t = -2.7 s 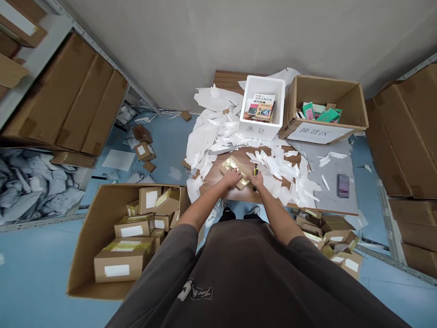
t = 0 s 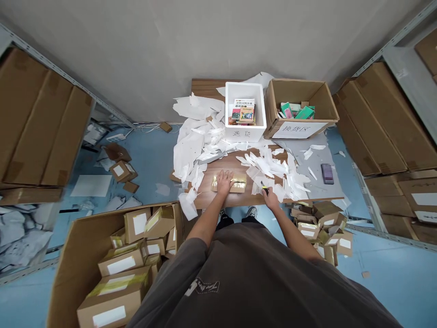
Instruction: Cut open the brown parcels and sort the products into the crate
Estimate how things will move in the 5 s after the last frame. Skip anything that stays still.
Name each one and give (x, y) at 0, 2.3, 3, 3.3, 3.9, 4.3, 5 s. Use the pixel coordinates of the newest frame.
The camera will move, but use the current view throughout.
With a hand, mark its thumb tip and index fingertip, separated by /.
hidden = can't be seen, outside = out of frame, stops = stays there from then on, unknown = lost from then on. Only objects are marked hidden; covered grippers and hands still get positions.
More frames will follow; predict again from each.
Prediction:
yellow and black utility knife: (265, 189) (243, 186) (240, 185) (245, 187) (253, 191) (252, 191) (249, 186)
left hand: (235, 185)/(233, 173) (231, 197)/(233, 182) (229, 197)/(232, 185) (232, 200)/(235, 185) (234, 188)/(238, 177) (234, 184)/(234, 172) (234, 180)/(231, 172)
right hand: (253, 189)/(258, 189) (239, 190)/(245, 190) (236, 190)/(245, 190) (240, 197)/(246, 196) (251, 193)/(257, 196) (253, 192)/(252, 194) (255, 187)/(257, 186)

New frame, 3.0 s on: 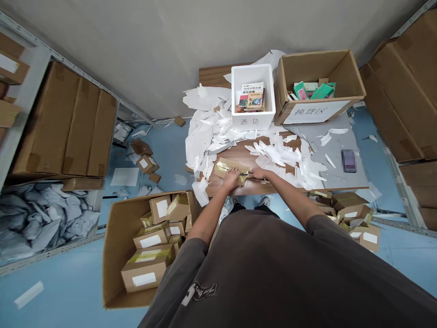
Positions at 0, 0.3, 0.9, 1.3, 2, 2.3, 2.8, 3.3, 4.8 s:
yellow and black utility knife: (248, 173) (253, 175) (261, 179) (260, 179) (258, 175) (278, 176) (283, 173) stops
left hand: (238, 185)/(240, 173) (241, 188)/(243, 173) (242, 176)/(246, 166) (242, 172)/(242, 160) (242, 168)/(239, 161) (242, 169)/(238, 161) (240, 169)/(236, 162) (220, 172)/(219, 168) (225, 189)/(224, 188)
right hand: (244, 178)/(253, 179) (248, 185)/(254, 184) (259, 181)/(265, 185) (261, 180)/(260, 182) (263, 175)/(266, 174) (279, 173)/(278, 175) (280, 170)/(280, 168) (231, 158)/(237, 153) (223, 165)/(215, 158)

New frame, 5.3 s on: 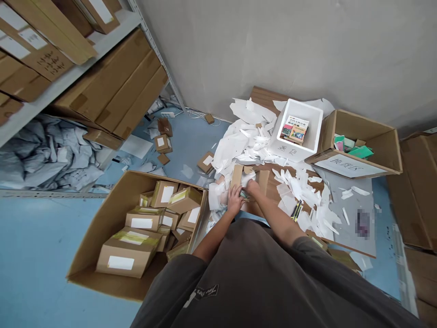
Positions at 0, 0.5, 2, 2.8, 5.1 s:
green and pink product box: hidden (243, 194) (273, 192) (276, 185) (311, 211)
white packing sheet: (248, 179) (250, 177) (262, 181) stops
left hand: (245, 201)/(244, 201) (243, 202)/(244, 202) (274, 209)/(268, 196) (282, 199)/(288, 200) unknown
right hand: (239, 183)/(245, 178) (237, 187)/(248, 175) (278, 199)/(288, 196) (279, 198)/(278, 187) (333, 182)/(335, 168)

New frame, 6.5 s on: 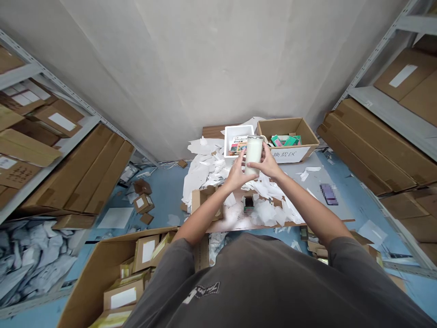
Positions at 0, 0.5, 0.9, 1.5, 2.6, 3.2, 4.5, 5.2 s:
pale cylindrical cup: (253, 156) (252, 159) (250, 158) (250, 161) (249, 195) (250, 201) hidden hidden
left hand: (258, 177)/(244, 147) (255, 177)/(244, 147) (255, 178)/(242, 149) (250, 178)/(242, 154) (250, 198)/(249, 185) (250, 207)/(248, 192) (250, 206)/(249, 202) (250, 209)/(245, 195)
right hand: (249, 165)/(257, 140) (248, 167)/(254, 144) (245, 168)/(252, 144) (249, 176)/(254, 152) (247, 207)/(250, 197) (248, 208)/(248, 199) (248, 210)/(249, 197) (247, 208)/(250, 194)

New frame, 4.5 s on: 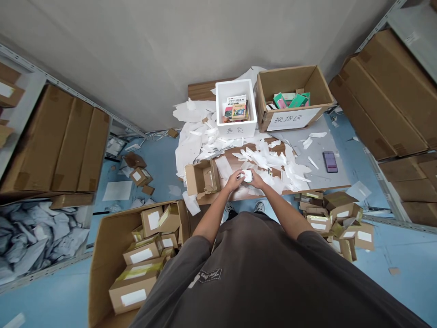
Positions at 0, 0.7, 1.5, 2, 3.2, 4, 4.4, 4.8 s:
small brown taped parcel: (203, 179) (203, 179) (203, 179) (203, 179) (203, 179) (212, 181) (240, 171) (339, 186)
green and pink product box: (247, 178) (246, 175) (236, 155) (285, 100) (284, 95) stops
left hand: (247, 180)/(246, 176) (247, 182)/(241, 168) (239, 164)/(230, 151) (283, 116)/(276, 99) (237, 154)/(236, 145) (211, 197)/(212, 197) (231, 190)/(233, 189) (313, 200)/(318, 199)
right hand: (245, 183)/(246, 170) (244, 181)/(247, 166) (239, 163)/(240, 146) (284, 111)/(292, 96) (246, 145)/(247, 135) (218, 204)/(216, 196) (238, 198)/(242, 185) (323, 212)/(337, 203)

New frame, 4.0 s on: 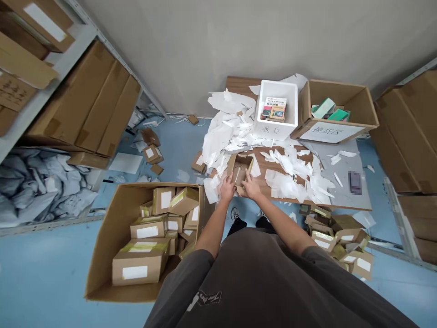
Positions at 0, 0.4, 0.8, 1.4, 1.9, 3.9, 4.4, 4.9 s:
small brown taped parcel: (240, 173) (278, 169) (381, 208) hidden hidden hidden hidden hidden
large brown parcel with white label: (141, 261) (141, 261) (141, 261) (141, 261) (141, 261) (147, 264) (165, 254) (185, 250)
left hand: (236, 188)/(238, 189) (263, 185)/(266, 185) (344, 214)/(350, 214) (405, 289)/(428, 285) (345, 228)/(350, 215) unknown
right hand: (242, 197)/(242, 188) (270, 195)/(277, 183) (355, 228)/(371, 221) (415, 309)/outside (366, 236)/(375, 223) (152, 258)/(133, 259) (179, 243)/(162, 236) (194, 238)/(181, 234)

